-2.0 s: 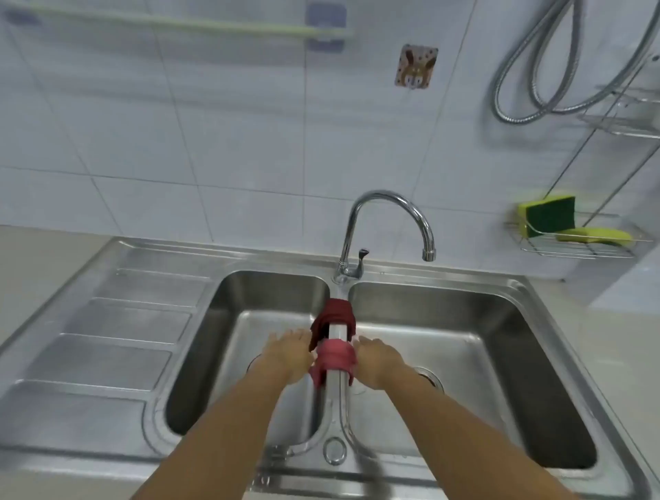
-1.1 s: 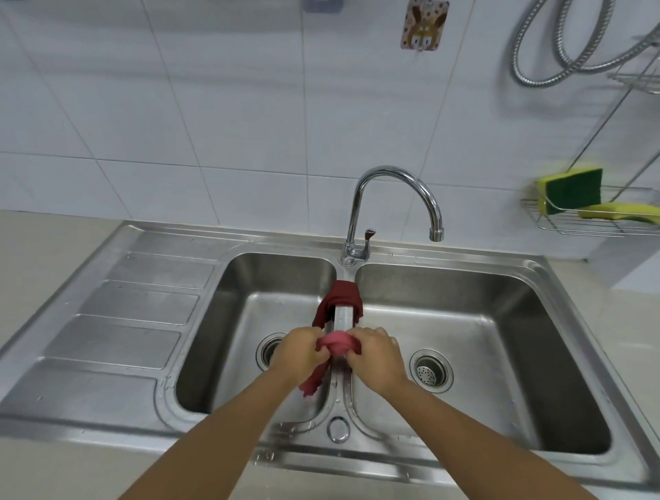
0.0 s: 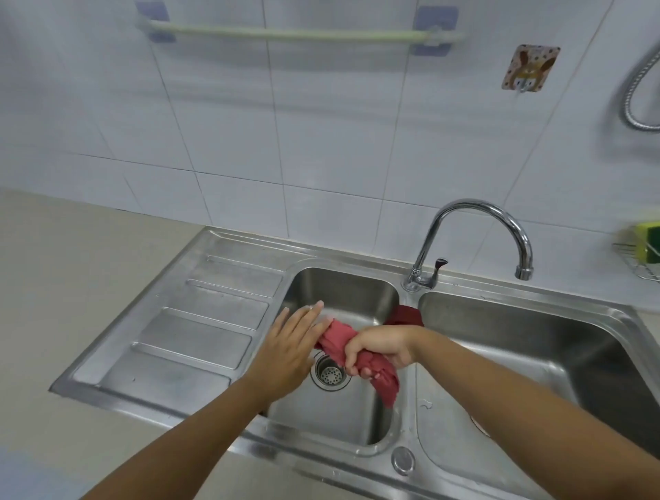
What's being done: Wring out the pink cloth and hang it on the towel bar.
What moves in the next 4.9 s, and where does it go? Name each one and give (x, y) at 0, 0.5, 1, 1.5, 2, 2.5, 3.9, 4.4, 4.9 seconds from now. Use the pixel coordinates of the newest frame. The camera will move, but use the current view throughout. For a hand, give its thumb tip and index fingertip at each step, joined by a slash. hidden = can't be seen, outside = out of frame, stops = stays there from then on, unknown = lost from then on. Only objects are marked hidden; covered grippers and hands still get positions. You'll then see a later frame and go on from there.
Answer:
pink cloth: (353, 353) (335, 342) (329, 359) (331, 345) (331, 359) (332, 359) (342, 357) (337, 351) (343, 346)
left hand: (314, 359)/(325, 317) (333, 340)/(319, 350) (338, 377)/(326, 381) (317, 354)/(314, 350) (314, 353)/(315, 347) (333, 365)/(315, 376) (330, 360)/(321, 354) (317, 353)/(319, 347) (323, 347)/(317, 349)
right hand: (347, 368)/(344, 365) (342, 344)/(350, 343) (334, 351)/(339, 345) (348, 345)/(347, 347) (339, 384)/(343, 360) (340, 358)/(346, 360) (356, 378)/(362, 358) (356, 354)/(352, 344) (360, 324)/(348, 332)

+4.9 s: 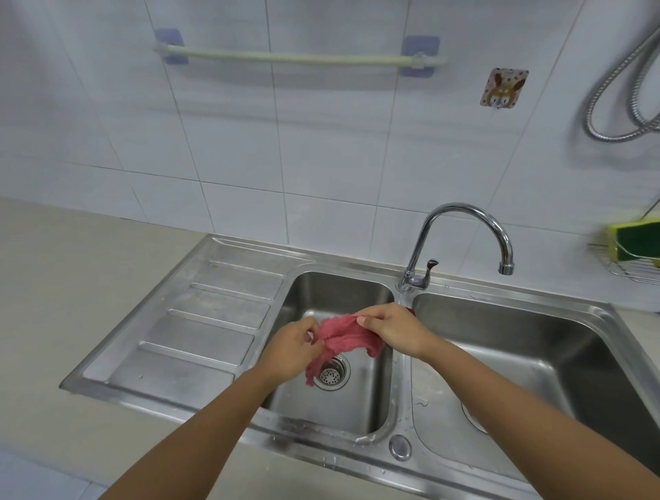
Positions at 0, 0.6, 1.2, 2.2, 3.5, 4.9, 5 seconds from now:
pink cloth: (343, 337) (341, 360) (322, 340) (318, 283) (304, 272) (265, 248) (261, 234)
left hand: (325, 339)/(319, 341) (319, 340)/(302, 335) (290, 314)/(275, 313) (236, 268)/(240, 280) (221, 231)/(237, 230) (185, 201)/(199, 197) (183, 177)/(195, 175)
right hand: (359, 316)/(348, 323) (381, 354)/(380, 348) (401, 302)/(391, 306) (391, 255)/(382, 263) (392, 230)/(381, 222) (326, 200)/(328, 188) (326, 178)/(329, 167)

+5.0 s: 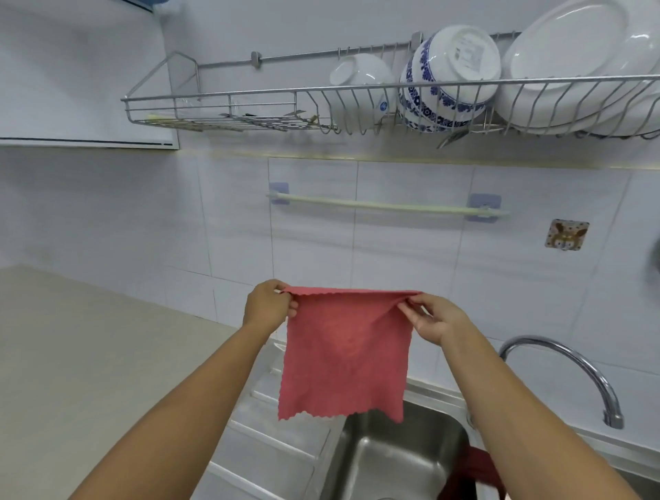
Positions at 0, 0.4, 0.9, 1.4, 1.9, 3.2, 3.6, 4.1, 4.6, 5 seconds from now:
pink cloth: (345, 353) (343, 275) (343, 230) (343, 233) (346, 231) (352, 227) (346, 228) (331, 225) stops
left hand: (285, 296)/(294, 294) (301, 230)/(300, 228) (298, 184)/(301, 182) (300, 187)/(294, 180) (316, 197)/(309, 199) (308, 210)/(302, 194) (303, 210)/(301, 192) (292, 210)/(287, 190) stops
right hand: (407, 304)/(411, 295) (403, 247)/(404, 240) (374, 198)/(378, 195) (376, 195)/(386, 202) (378, 197)/(390, 207) (399, 215)/(399, 204) (387, 212)/(397, 207) (370, 211)/(381, 206) (368, 205)/(375, 199) (365, 210)/(372, 199)

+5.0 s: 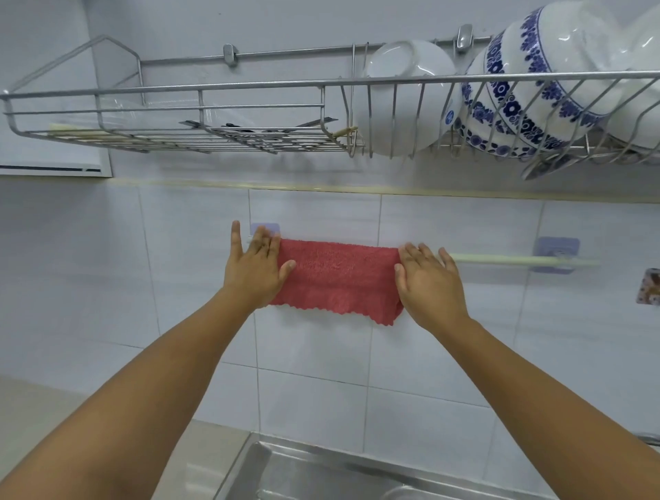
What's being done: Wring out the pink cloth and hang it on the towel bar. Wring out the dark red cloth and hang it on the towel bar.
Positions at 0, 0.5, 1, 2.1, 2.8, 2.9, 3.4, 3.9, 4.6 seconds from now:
left hand: (294, 259)/(274, 229) (293, 260)/(282, 233) (346, 332)/(330, 300) outside outside outside outside outside outside
right hand: (401, 264)/(404, 246) (396, 265)/(402, 245) (431, 361)/(436, 331) outside outside outside outside outside outside

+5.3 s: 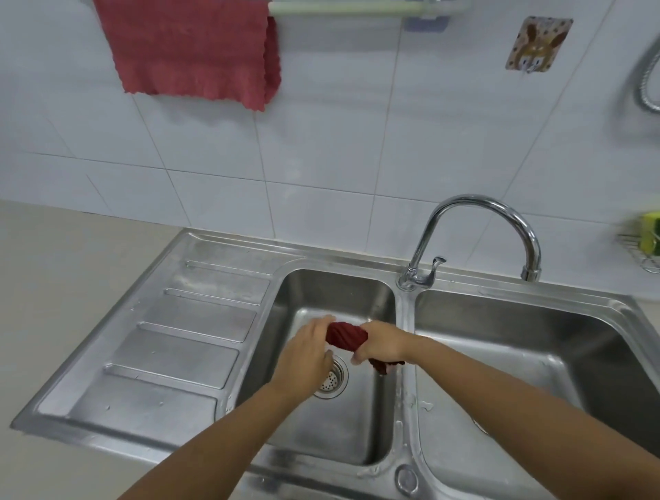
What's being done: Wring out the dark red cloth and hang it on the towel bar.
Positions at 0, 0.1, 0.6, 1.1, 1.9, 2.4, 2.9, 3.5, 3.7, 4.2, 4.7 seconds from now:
dark red cloth: (350, 336) (352, 338) (351, 318) (352, 338) (348, 358) (321, 345) (316, 346) (317, 355) (313, 352) (315, 365) (334, 352)
left hand: (332, 350)/(331, 315) (330, 362)/(337, 323) (342, 330)/(334, 320) (359, 359)/(348, 358) (355, 380)/(344, 383) (334, 357)/(307, 360) (303, 346)/(303, 347) (296, 328)/(301, 339) (283, 328)/(296, 334) (286, 309)/(293, 317) (312, 343)/(308, 323)
right hand: (353, 361)/(358, 351) (351, 365)/(355, 354) (366, 325)/(362, 316) (358, 335)/(360, 324) (350, 346)/(357, 341) (340, 354)/(333, 326) (331, 322)/(322, 335) (355, 301)/(354, 315) (357, 294)/(349, 303) (325, 332)/(340, 331) (330, 302)/(323, 305)

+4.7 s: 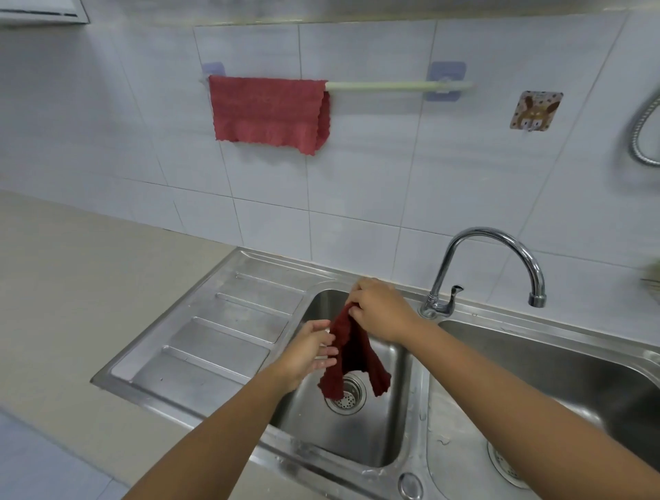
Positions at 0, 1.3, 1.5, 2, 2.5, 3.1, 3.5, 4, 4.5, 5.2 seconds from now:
dark red cloth: (351, 350) (352, 327) (352, 333) (343, 364) (318, 264) (303, 180) (334, 303) (315, 245) (319, 248) (353, 113)
left hand: (333, 341)/(332, 325) (339, 331)/(339, 340) (313, 318)/(313, 324) (297, 338)/(295, 340) (260, 283)/(265, 292) (231, 193)/(247, 165) (257, 261)/(274, 267) (245, 215)/(258, 202) (246, 197)/(249, 189) (314, 45)/(307, 43)
right hand: (351, 305)/(345, 308) (362, 281)/(361, 291) (397, 298)/(392, 306) (406, 320)/(398, 326) (390, 264)/(372, 267) (402, 185)/(382, 154) (394, 256)/(381, 250) (401, 205)/(390, 201) (400, 195)/(396, 189) (426, 40)/(427, 33)

